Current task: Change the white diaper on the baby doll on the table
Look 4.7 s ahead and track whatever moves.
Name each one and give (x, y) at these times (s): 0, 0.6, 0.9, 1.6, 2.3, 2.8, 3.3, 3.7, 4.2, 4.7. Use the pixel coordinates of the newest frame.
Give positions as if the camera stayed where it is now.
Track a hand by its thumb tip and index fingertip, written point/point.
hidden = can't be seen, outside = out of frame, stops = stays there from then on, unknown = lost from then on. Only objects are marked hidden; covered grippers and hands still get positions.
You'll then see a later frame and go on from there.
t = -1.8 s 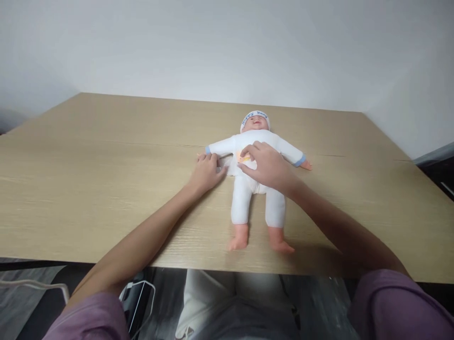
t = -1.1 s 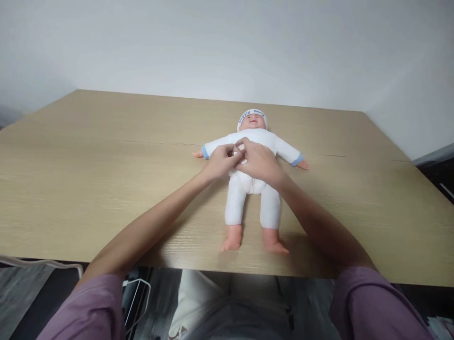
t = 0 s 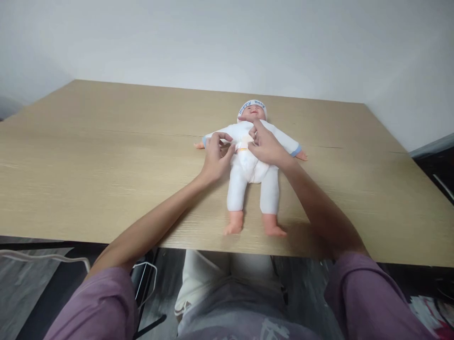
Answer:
left hand: (236, 145)/(231, 142) (244, 182)/(239, 184) (250, 180)/(237, 178) (246, 177)/(242, 178) (245, 178)/(241, 178) (246, 179)/(238, 174) (246, 177)/(235, 164) (249, 177)/(243, 172) (249, 173)/(244, 172) (248, 173)/(243, 171)
right hand: (253, 146)/(240, 123) (261, 189)/(261, 188) (258, 181)/(260, 182) (258, 189)/(252, 179) (257, 190)/(255, 181) (256, 189)/(258, 182) (259, 187)/(259, 183) (262, 182)/(261, 178) (257, 190)/(254, 181) (259, 184)/(264, 183)

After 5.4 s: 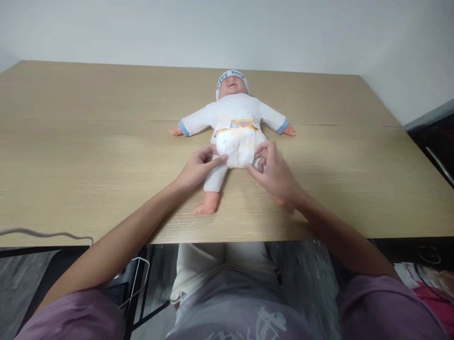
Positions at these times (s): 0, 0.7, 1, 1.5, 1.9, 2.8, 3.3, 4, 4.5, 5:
left hand: (229, 157)/(225, 157) (232, 156)/(228, 158) (224, 151)/(222, 156) (223, 151)/(220, 155) (228, 157)/(225, 157) (230, 159)/(227, 159) (233, 161)/(230, 158) (234, 163)/(229, 161) (228, 155)/(228, 156) (217, 143)/(220, 155)
right hand: (248, 167)/(256, 156) (249, 163)/(253, 165) (247, 158)/(251, 163) (244, 160)/(253, 167) (242, 163)/(250, 166) (240, 159)/(244, 163) (238, 158)/(243, 165) (235, 166)/(237, 160) (237, 163)/(238, 157) (240, 157)/(245, 164)

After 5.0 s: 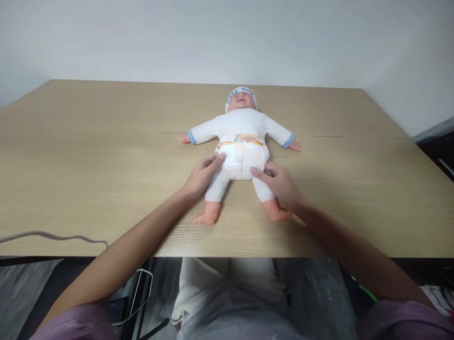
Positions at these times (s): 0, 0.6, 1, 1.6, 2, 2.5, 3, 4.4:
baby doll in white outfit: (242, 141) (242, 141) (242, 143) (244, 143) (243, 144) (256, 208) outside outside
white diaper: (243, 158) (243, 159) (243, 159) (246, 161) (245, 161) (270, 232) outside outside
left hand: (227, 155)/(229, 166) (214, 161)/(215, 162) (214, 140)/(206, 122) (215, 137)/(212, 124) (215, 140)/(209, 129) (219, 203)/(205, 186) outside outside
right hand: (249, 169)/(253, 175) (268, 184)/(264, 168) (272, 140)/(276, 123) (264, 135)/(269, 127) (267, 139)/(269, 126) (277, 178)/(272, 159) outside/(243, 324) outside

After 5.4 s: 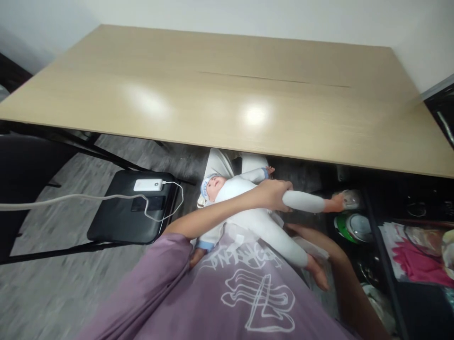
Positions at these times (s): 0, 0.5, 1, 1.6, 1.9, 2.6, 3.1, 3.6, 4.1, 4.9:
baby doll in white outfit: (245, 204) (243, 208) (241, 213) (242, 213) (240, 211) (240, 218) (246, 213) (268, 175) (265, 153) (264, 95)
left hand: (290, 212)/(291, 195) (276, 215)/(282, 201) (283, 238)/(283, 225) (278, 235)/(281, 225) (278, 238)/(281, 225) (269, 238)/(283, 225) (226, 206)/(218, 184) (231, 159)/(232, 142) (229, 142)/(224, 130) (238, 88)/(227, 82)

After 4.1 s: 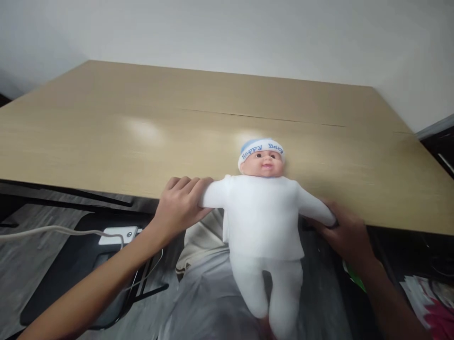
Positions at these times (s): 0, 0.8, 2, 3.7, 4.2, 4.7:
baby doll in white outfit: (264, 227) (258, 138) (257, 114) (261, 111) stops
white diaper: hidden hidden hidden (253, 230) (253, 229) (281, 312)
left hand: (218, 201)/(212, 184) (230, 127)/(218, 120) (223, 110)/(215, 102) (244, 224)/(239, 228) (248, 223)/(247, 220) (264, 291)/(249, 276)
right hand: (309, 215)/(310, 202) (285, 134)/(293, 132) (286, 118)/(294, 115) (266, 226)/(268, 222) unknown

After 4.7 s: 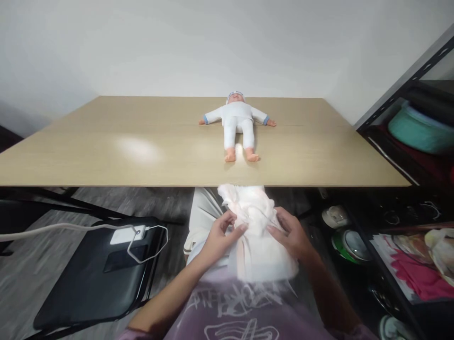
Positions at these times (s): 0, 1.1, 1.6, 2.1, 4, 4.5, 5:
baby doll in white outfit: (238, 119) (238, 119) (238, 119) (238, 119) (225, 99) (228, 103) (232, 112)
white diaper: (257, 232) (246, 204) (242, 198) (240, 188) hidden (235, 146) (235, 146)
left hand: (246, 224)/(237, 225) (244, 207)/(236, 201) (230, 197)/(231, 193) (229, 152)/(252, 142) (238, 106)/(248, 98) (240, 115)/(245, 106) (232, 133)/(237, 124)
right hand: (266, 226)/(265, 219) (243, 187)/(241, 174) (230, 179)/(230, 165) (229, 179)/(229, 166) unknown

